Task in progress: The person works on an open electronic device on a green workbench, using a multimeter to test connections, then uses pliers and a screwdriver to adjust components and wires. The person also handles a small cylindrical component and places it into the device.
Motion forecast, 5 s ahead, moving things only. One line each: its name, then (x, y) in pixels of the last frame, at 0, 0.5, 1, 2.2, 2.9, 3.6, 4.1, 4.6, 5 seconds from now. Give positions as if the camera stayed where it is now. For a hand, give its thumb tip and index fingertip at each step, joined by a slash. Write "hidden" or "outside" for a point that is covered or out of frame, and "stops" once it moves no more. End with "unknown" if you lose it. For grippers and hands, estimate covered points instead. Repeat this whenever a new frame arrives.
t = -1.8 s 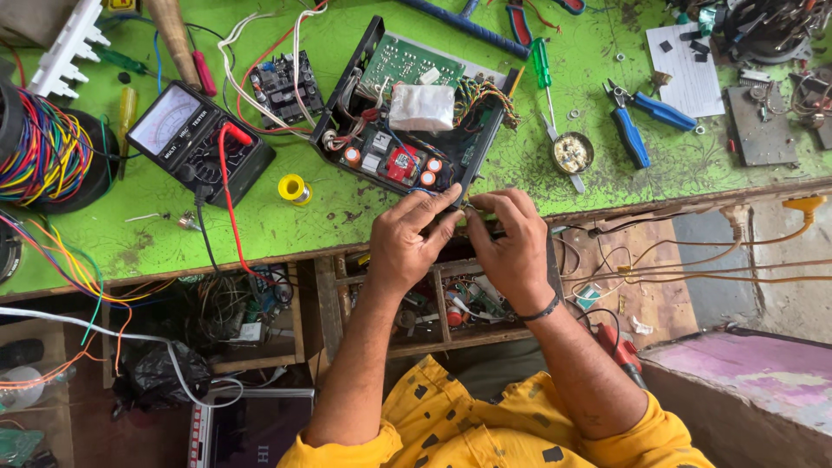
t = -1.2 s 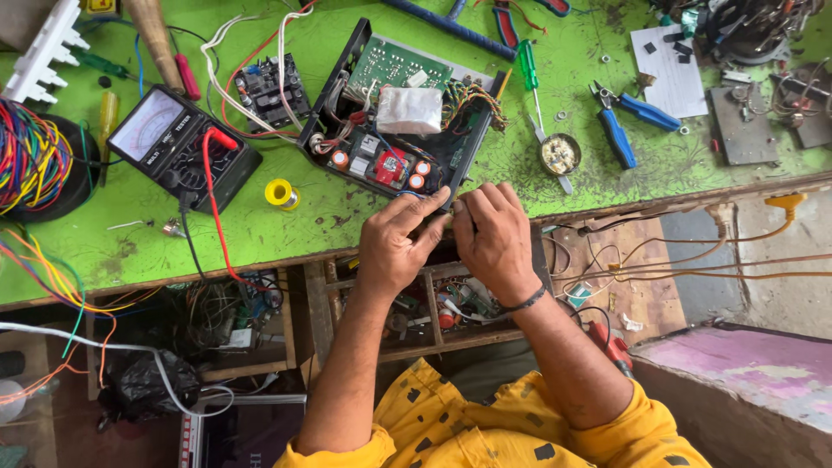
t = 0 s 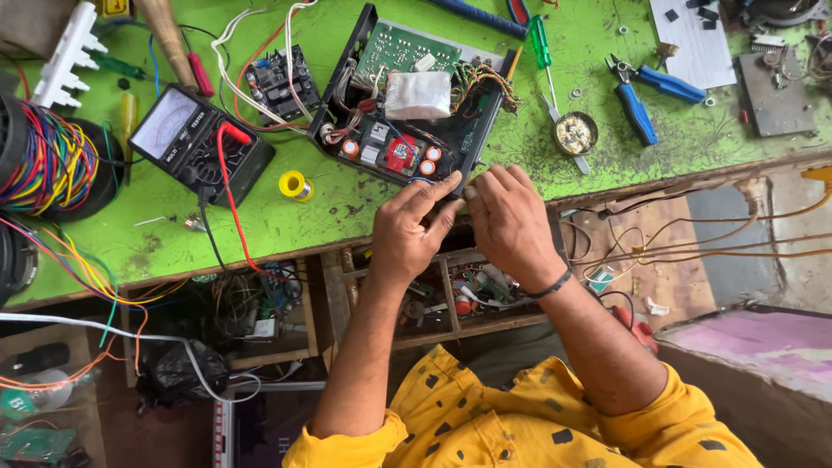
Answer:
T-handle socket wrench with blue grip: (476, 14) (476, 14) (476, 14) (476, 14) outside (556, 9) (770, 120) (626, 252) (612, 249)
left hand: (460, 205)/(457, 172) (463, 204)/(459, 170) (461, 207)/(460, 171) (460, 203)/(458, 171) (441, 200)/(451, 167) (442, 190)/(450, 170) (449, 190)/(455, 170) (460, 187)/(464, 166) (465, 183)/(467, 163)
right hand: (469, 190)/(476, 193) (480, 199)/(483, 190) (475, 199)/(479, 191) (470, 189)/(478, 190) (462, 3)/outside outside (804, 232)/(787, 225) (761, 315)/(738, 305) (747, 310)/(729, 301)

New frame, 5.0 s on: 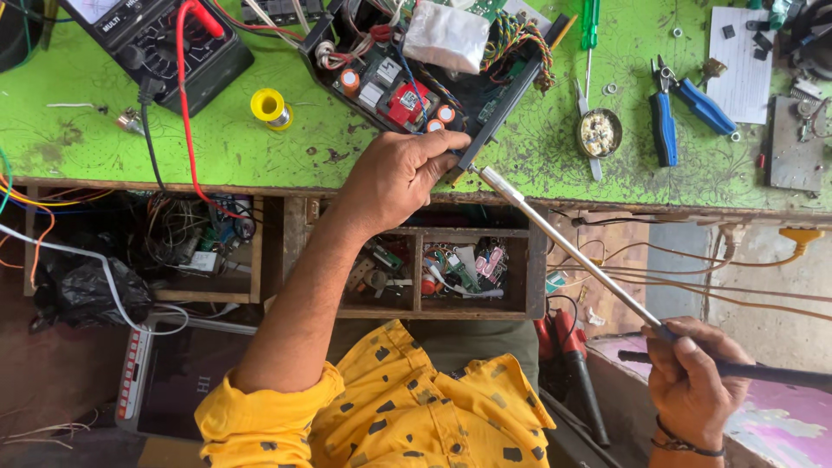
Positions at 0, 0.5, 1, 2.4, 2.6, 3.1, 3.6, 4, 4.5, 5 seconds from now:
T-handle socket wrench with blue grip: (591, 266) (583, 256) (579, 250) (593, 244) (592, 247) (594, 247) (587, 247) (595, 241) (631, 258) (823, 44)
left hand: (460, 159)/(468, 138) (462, 160)/(471, 138) (465, 154)/(470, 136) (459, 138)/(465, 148) (460, 141)/(469, 150) (462, 146)/(469, 150) (457, 154)/(469, 151) (458, 155)/(469, 152) (463, 147)/(469, 146) (444, 153)/(462, 124)
right hand: (689, 348)/(676, 336) (681, 330)/(660, 306) (655, 328)/(659, 302) (736, 343)/(721, 289) (703, 375)/(722, 295) (671, 353)/(703, 293) (665, 327)/(666, 329) (694, 326)/(676, 331) (739, 365)/(705, 343) outside/(814, 200)

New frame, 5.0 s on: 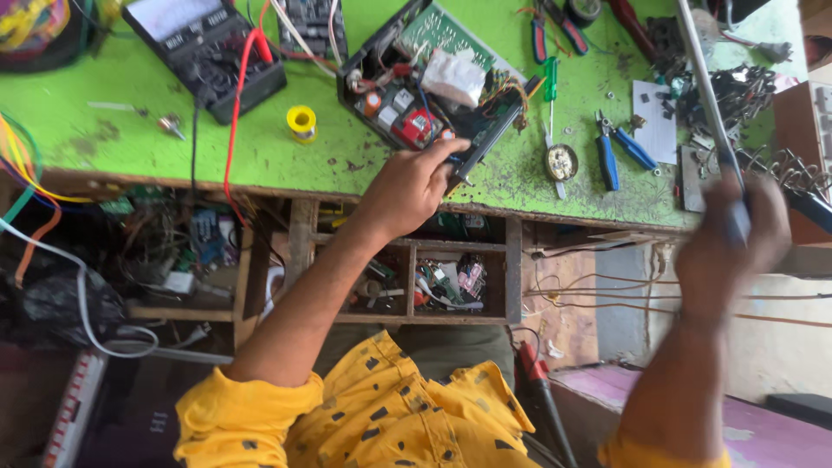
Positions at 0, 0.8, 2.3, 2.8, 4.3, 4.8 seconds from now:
T-handle socket wrench with blue grip: (710, 104) (588, 9) (588, 8) (588, 8) hidden hidden
left hand: (447, 168)/(462, 147) (451, 194)/(456, 163) (424, 165)/(426, 155) (388, 177)/(388, 160) (374, 230)/(370, 199) (339, 340)/(342, 335)
right hand: (733, 190)/(718, 212) (598, 18)/outside (469, 183)/(465, 187) (480, 191)/(485, 195) (495, 195)/(502, 193) (488, 165)/(494, 172)

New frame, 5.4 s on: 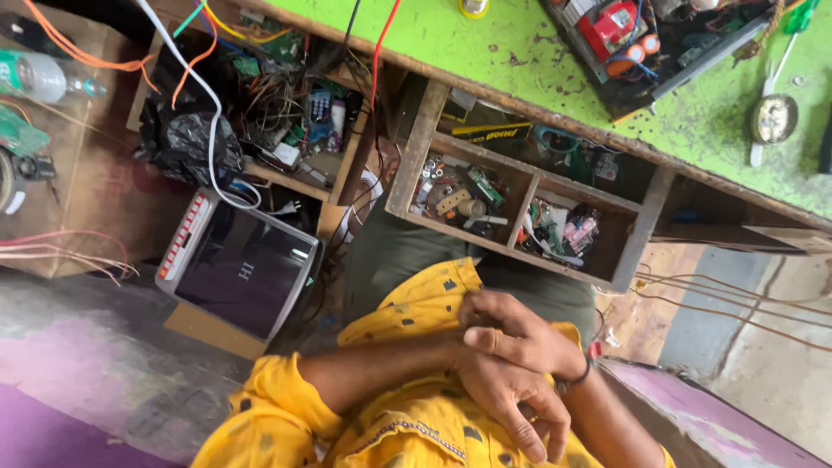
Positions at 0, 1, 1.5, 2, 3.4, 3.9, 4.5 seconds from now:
left hand: (532, 462)/(545, 466) (477, 354)/(513, 354) (330, 245)/(374, 242) (334, 171)/(334, 161) (364, 201)/(367, 203) (344, 170)/(342, 172) (335, 170)/(331, 168)
right hand: (474, 335)/(468, 328) (462, 281)/(461, 290) (457, 294)/(455, 293) (457, 277)/(453, 283) (431, 248)/(426, 236) (568, 229)/(579, 234) (536, 239)/(547, 227)

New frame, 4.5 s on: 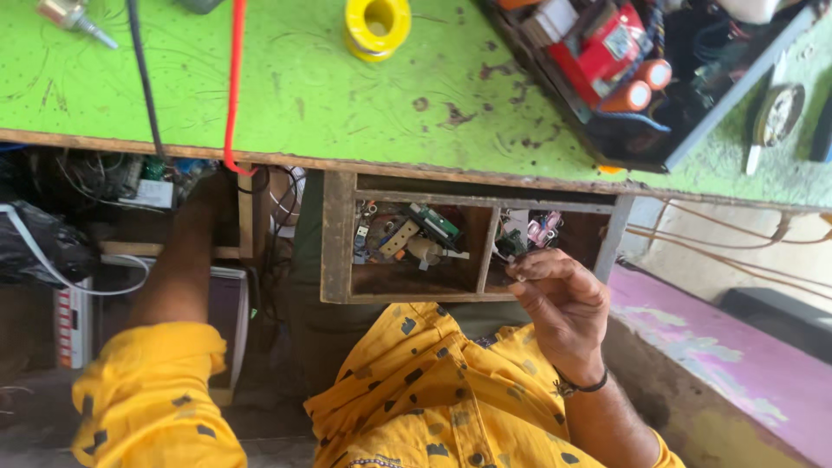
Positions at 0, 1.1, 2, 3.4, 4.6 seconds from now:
small black knob: hidden (501, 376) (474, 364) (607, 163) (597, 167)
left hand: (234, 191)/(227, 188) (489, 385)/(487, 372) (451, 352)/(456, 353) (557, 171)/(560, 135) (562, 169)/(556, 139)
right hand: (515, 286)/(527, 275) (512, 383)/(517, 375) (490, 385)/(502, 372) (615, 171)/(618, 165) (597, 170)/(606, 162)

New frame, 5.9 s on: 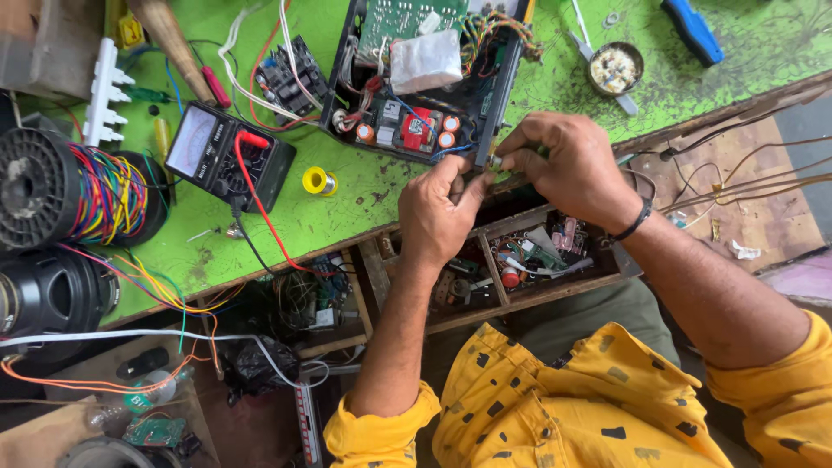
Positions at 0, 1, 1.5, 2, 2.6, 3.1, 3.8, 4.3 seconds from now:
small black knob: (501, 161) (489, 276) (500, 268) (526, 161) (498, 157) (496, 157) (506, 154) (500, 150)
left hand: (492, 174)/(472, 171) (425, 266)/(487, 239) (508, 282)/(487, 233) (488, 190)/(470, 175) (484, 173)/(472, 152) (486, 176)/(476, 149) (486, 170)/(477, 146) (484, 169)/(479, 144)
right hand: (508, 157)/(506, 148) (498, 294)/(488, 264) (524, 286)/(497, 248) (532, 172)/(539, 158) (503, 169)/(509, 154) (504, 171)/(503, 155) (509, 166)/(517, 150) (504, 163)/(507, 146)

